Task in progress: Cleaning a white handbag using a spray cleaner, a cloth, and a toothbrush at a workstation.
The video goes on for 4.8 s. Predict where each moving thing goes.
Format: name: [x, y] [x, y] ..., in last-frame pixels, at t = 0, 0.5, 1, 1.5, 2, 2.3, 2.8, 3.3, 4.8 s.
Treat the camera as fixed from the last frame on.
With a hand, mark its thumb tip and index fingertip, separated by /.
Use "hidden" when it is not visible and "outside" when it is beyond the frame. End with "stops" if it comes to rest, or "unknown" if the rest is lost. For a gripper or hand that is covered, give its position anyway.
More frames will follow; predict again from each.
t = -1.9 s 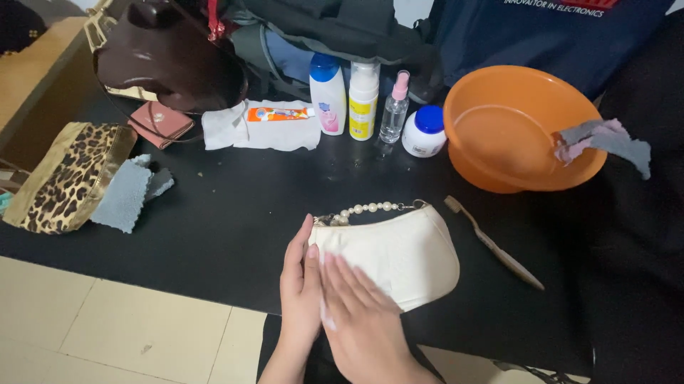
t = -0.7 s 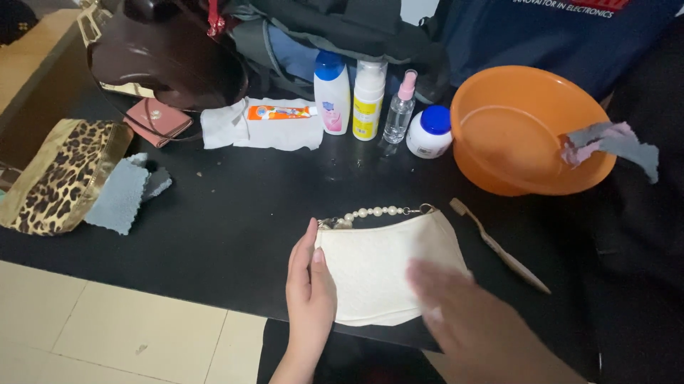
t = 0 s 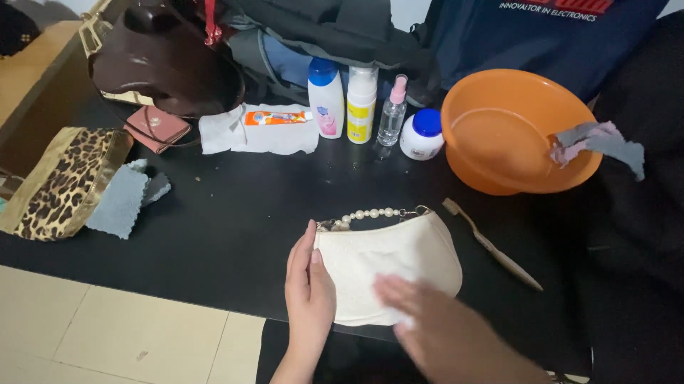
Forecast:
white handbag with pearl strap: [385, 267] [390, 266] [384, 262] [393, 258] [389, 268] [389, 267] [388, 271] [384, 271] [345, 232]
white wipe cloth: [401, 290] [360, 266] [519, 338] [566, 268] [441, 229] [440, 273] [526, 266] [433, 255] [524, 267]
left hand: [315, 257]/[313, 226] [315, 257]/[313, 227] [433, 323]/[438, 282] [415, 278]/[414, 233] [404, 282]/[406, 246] [403, 280]/[404, 248] [389, 286]/[393, 251] [383, 285]/[390, 253] [341, 265]/[349, 239]
right hand: [402, 327]/[376, 289] [342, 302]/[344, 259] [483, 363]/[485, 346] [505, 269]/[507, 257] [426, 249]/[442, 221] [437, 307]/[439, 292] [575, 237]/[550, 217] [436, 281]/[413, 238] [534, 270]/[533, 242]

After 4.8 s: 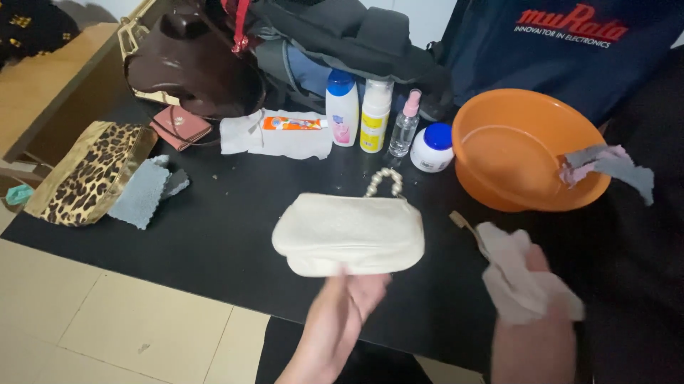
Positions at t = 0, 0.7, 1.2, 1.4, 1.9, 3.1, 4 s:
white handbag with pearl strap: [349, 234] [357, 236] [357, 235] [356, 236] [358, 238] [357, 238] [362, 242]
white wipe cloth: [524, 279] [473, 223] [419, 205] [418, 229] [458, 286] [384, 279] [448, 215]
left hand: [344, 265]/[353, 242] [413, 258]/[402, 210] [396, 230]/[397, 208] [389, 225]/[398, 214] [383, 222]/[399, 227] [388, 220]/[402, 220] [350, 279]/[293, 213]
right hand: [533, 282]/[534, 256] [463, 247]/[485, 210] [414, 214]/[414, 188] [389, 264]/[393, 226] [423, 255]/[427, 235] [355, 320]/[357, 280] [438, 245]/[437, 200]

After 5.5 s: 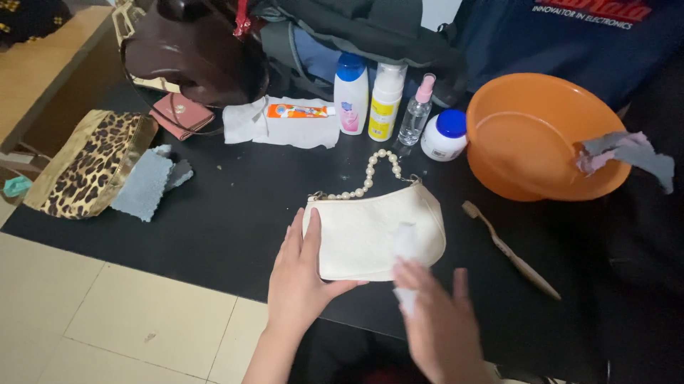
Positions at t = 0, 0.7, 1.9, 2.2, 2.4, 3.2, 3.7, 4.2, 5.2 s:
white wipe cloth: [406, 267] [345, 256] [346, 256] [355, 250] [370, 253] [365, 234] [409, 229] [418, 220] [433, 230]
left hand: [364, 280]/[314, 210] [345, 274]/[304, 210] [352, 273]/[318, 213] [338, 269]/[344, 265] [345, 284]/[332, 280] [331, 277]/[289, 208] [356, 284]/[305, 208] [352, 272]/[316, 213] [353, 271]/[313, 214]
right hand: [413, 307]/[397, 269] [336, 279]/[321, 241] [359, 243]/[377, 243] [390, 216]/[394, 232] [381, 208]/[369, 205] [319, 246]/[315, 209] [373, 250]/[360, 220] [375, 215]/[383, 178] [408, 253]/[403, 218]

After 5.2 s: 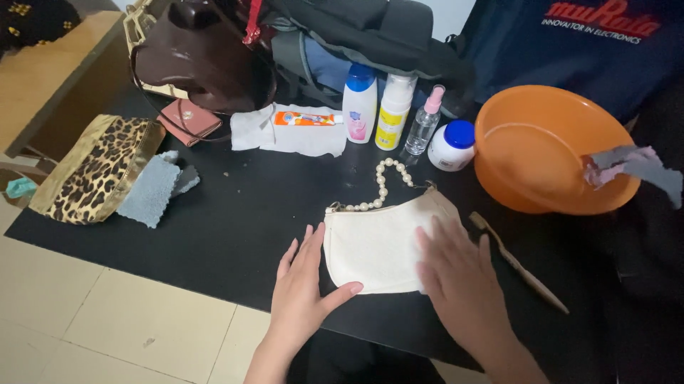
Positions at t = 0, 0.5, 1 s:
white wipe cloth: [444, 243] [417, 228] [366, 249]
right hand: [419, 266]/[413, 230] [370, 235]/[380, 198] [328, 275]/[313, 230]

